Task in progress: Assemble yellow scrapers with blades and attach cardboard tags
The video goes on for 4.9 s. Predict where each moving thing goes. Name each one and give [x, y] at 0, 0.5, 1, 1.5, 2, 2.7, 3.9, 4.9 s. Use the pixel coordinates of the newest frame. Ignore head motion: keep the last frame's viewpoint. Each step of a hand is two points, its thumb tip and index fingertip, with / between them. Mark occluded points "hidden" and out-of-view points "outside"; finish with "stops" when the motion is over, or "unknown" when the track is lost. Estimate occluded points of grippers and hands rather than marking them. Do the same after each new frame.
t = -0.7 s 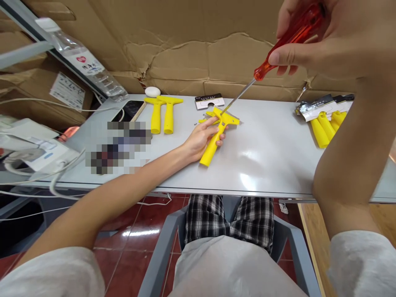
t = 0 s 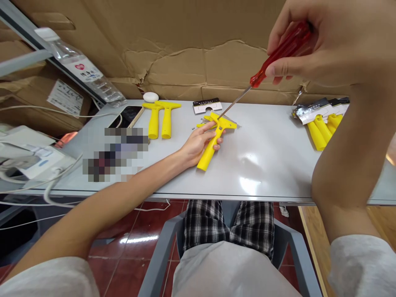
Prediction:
right hand: [270, 71]/[271, 58] [271, 75]/[270, 55] [271, 81]/[268, 52] [271, 79]/[267, 54] [271, 67]/[274, 57] [263, 73]/[266, 50] [261, 72]/[268, 63] [264, 79]/[259, 46]

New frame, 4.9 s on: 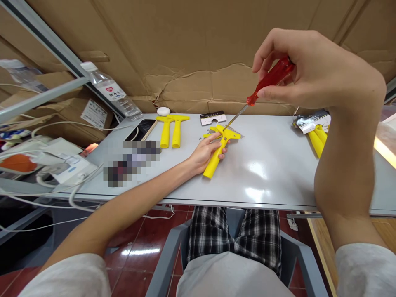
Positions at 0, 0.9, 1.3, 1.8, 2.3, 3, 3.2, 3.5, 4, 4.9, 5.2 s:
red-handled screwdriver: [255, 97] [256, 97] [257, 97] [257, 97] [255, 95] [252, 96] [250, 96] [245, 98] [284, 76] [265, 126] [264, 128]
yellow scraper with blade: [218, 153] [217, 153] [218, 153] [218, 153] [217, 153] [217, 153] [218, 153] [218, 153] [219, 147] [224, 159] [230, 156]
left hand: [225, 144]/[225, 133] [225, 144]/[225, 133] [225, 144]/[225, 133] [225, 144]/[226, 133] [224, 144]/[225, 133] [224, 145]/[225, 133] [224, 145]/[225, 134] [224, 145]/[225, 134] [223, 138]/[225, 126] [236, 152]/[228, 132] [239, 148]/[235, 135]
right hand: [262, 99]/[257, 76] [262, 95]/[258, 87] [266, 93]/[263, 81] [265, 96]/[261, 73] [265, 100]/[255, 65] [263, 103]/[249, 63] [259, 105]/[251, 66] [252, 101]/[255, 78] [289, 68]/[309, 59] [270, 133]/[272, 128] [269, 133]/[270, 130]

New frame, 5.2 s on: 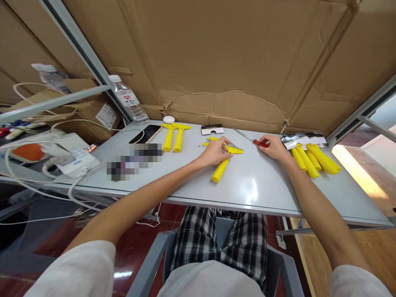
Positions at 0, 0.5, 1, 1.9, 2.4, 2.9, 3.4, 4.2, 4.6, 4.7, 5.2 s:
black and white cardboard tag: [212, 129] [212, 129] [212, 129] [212, 129] [212, 129] [216, 128] [214, 130] [215, 123] [220, 124] [225, 126] [238, 141]
left hand: [232, 156]/[229, 145] [226, 149]/[224, 151] [222, 172]/[222, 174] [205, 165]/[205, 154] [206, 166]/[205, 154] [206, 133]/[208, 130] [207, 133]/[210, 132] [207, 125]/[209, 122] [213, 126]/[215, 123] [217, 129]/[219, 126] [231, 142]/[233, 142]
right hand: [258, 146]/[259, 144] [253, 146]/[254, 143] [239, 156]/[239, 156] [235, 161]/[238, 151] [235, 161]/[238, 151] [235, 162]/[238, 152] [235, 163]/[237, 152] [235, 163]/[238, 152] [236, 163]/[237, 156] [238, 157]/[238, 152] [245, 144]/[250, 140]

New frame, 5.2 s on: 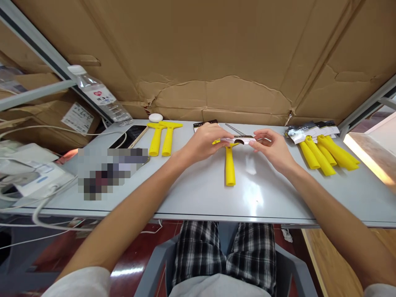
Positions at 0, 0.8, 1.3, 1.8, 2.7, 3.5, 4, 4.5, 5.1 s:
yellow scraper with blade: [230, 163] [230, 163] [231, 161] [231, 155] [231, 159] [235, 152] [239, 171] stops
black and white cardboard tag: [238, 139] [231, 179] [245, 209] [233, 168] [235, 167] [236, 159] [235, 148] stops
left hand: [229, 141]/[232, 140] [223, 158]/[231, 156] [230, 168]/[237, 166] [225, 167]/[227, 171] [227, 180]/[227, 173] [232, 165]/[235, 160] [227, 154]/[230, 151] [227, 159]/[230, 150] [229, 168]/[234, 159]
right hand: [247, 143]/[252, 136] [249, 179]/[238, 162] [264, 207]/[249, 188] [246, 180]/[247, 167] [229, 182]/[236, 174] [235, 169]/[238, 169] [248, 192]/[254, 203] [246, 194]/[248, 196] [248, 198]/[246, 195]

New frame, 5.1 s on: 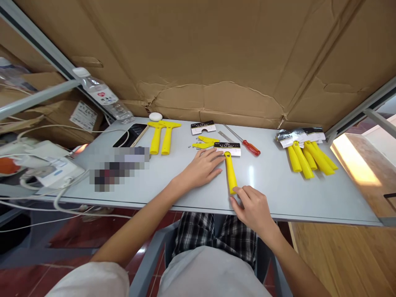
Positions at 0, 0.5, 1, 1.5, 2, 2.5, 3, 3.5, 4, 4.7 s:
yellow scraper with blade: [230, 169] [230, 169] [230, 169] [230, 169] [235, 172] [294, 154] [311, 158] [307, 158] stops
black and white cardboard tag: [227, 149] [227, 149] [227, 149] [227, 149] [224, 152] [285, 130] [303, 137] [300, 136] stops
yellow scraper handle: [168, 138] [168, 138] [168, 138] [168, 138] [168, 138] [168, 138] [168, 138] [167, 134] [173, 150] [205, 175]
yellow scraper handle: [155, 138] [155, 138] [155, 138] [155, 138] [155, 138] [155, 138] [155, 138] [155, 138] [159, 149] [157, 157]
left hand: [220, 170]/[225, 162] [208, 174]/[208, 164] [208, 176]/[211, 163] [209, 177]/[211, 166] [208, 176]/[210, 166] [208, 176]/[210, 166] [208, 176]/[210, 165] [181, 150]/[181, 142] [178, 164]/[179, 156] [201, 191]/[211, 179]
right hand: [234, 197]/[233, 194] [245, 183]/[246, 166] [238, 181]/[242, 165] [229, 167]/[236, 165] [230, 165]/[229, 157] [287, 146]/[286, 135] [304, 151]/[304, 142] [274, 147]/[275, 142] [249, 151]/[249, 148] [255, 156]/[250, 151]

